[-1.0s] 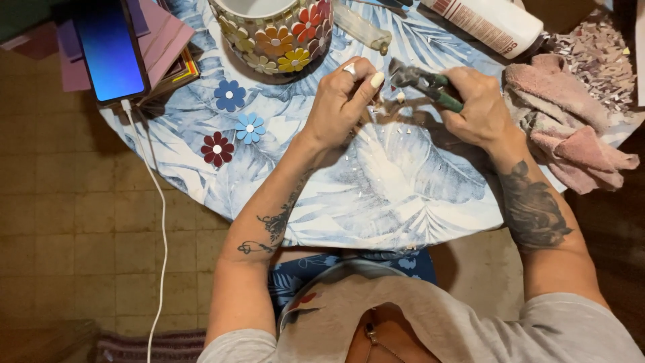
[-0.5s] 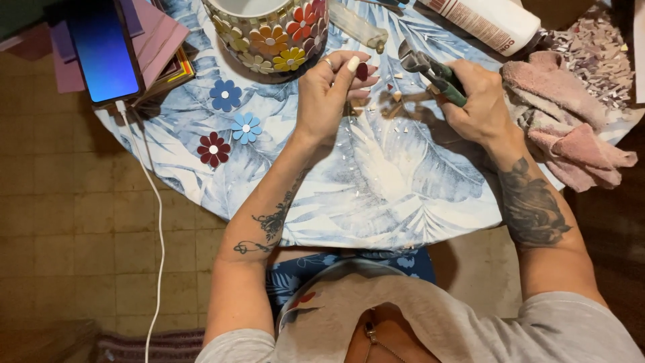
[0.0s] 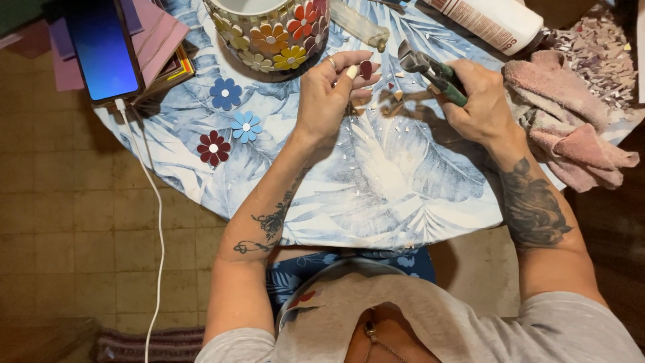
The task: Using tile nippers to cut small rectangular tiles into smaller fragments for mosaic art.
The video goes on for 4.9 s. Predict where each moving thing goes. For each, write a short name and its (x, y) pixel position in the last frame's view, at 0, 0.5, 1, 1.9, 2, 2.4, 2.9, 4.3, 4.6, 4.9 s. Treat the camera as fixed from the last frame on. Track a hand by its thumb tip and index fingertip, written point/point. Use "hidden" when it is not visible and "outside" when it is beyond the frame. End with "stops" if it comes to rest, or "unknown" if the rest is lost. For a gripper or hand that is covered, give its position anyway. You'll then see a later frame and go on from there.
green-handled tile nippers: (431, 75) (429, 75) (487, 44) (354, 201) (349, 224) (286, 298) (217, 317) (247, 302) (263, 278) (264, 284)
dark red petal-shaped tile: (366, 70) (368, 69) (368, 90) (294, 105) stops
pink cloth rag: (564, 121) (564, 121) (564, 121) (564, 121) (564, 121) (560, 125) (402, 204) (403, 102) (450, 132) (517, 128)
left hand: (353, 73)/(370, 56) (362, 77)/(373, 54) (369, 98)/(371, 79) (423, 237)/(400, 148) (384, 215)/(391, 164) (313, 282)/(312, 269) (250, 301)/(242, 287) (281, 289)/(282, 270) (295, 270)/(297, 251) (297, 278)/(298, 256)
right hand: (446, 92)/(443, 81) (443, 91)/(443, 80) (461, 69)/(451, 75) (383, 211)/(403, 153) (371, 264)/(386, 178) (523, 124)/(536, 87) (378, 230)/(337, 226) (392, 56)/(409, 32) (447, 100)/(468, 71) (511, 108)/(515, 91)

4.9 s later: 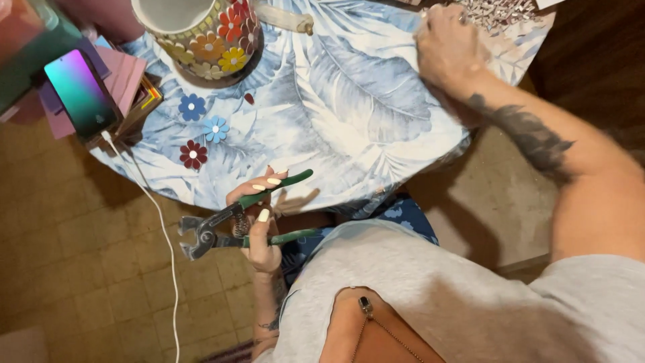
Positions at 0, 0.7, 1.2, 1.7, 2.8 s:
green-handled tile nippers: (238, 220) (260, 200) (306, 169) (379, 73) (382, 83)
pink cloth rag: (450, 66) (425, 97) (492, 41) (491, 35) (491, 35)
left hand: (264, 212)/(260, 194) (287, 197)/(282, 175) (330, 162)/(334, 143) (396, 94)/(385, 95) (316, 80)/(313, 55)
right hand: (431, 47)/(431, 32) (389, 109)/(377, 101) (433, 56)/(429, 22) (390, 128)/(408, 53) outside

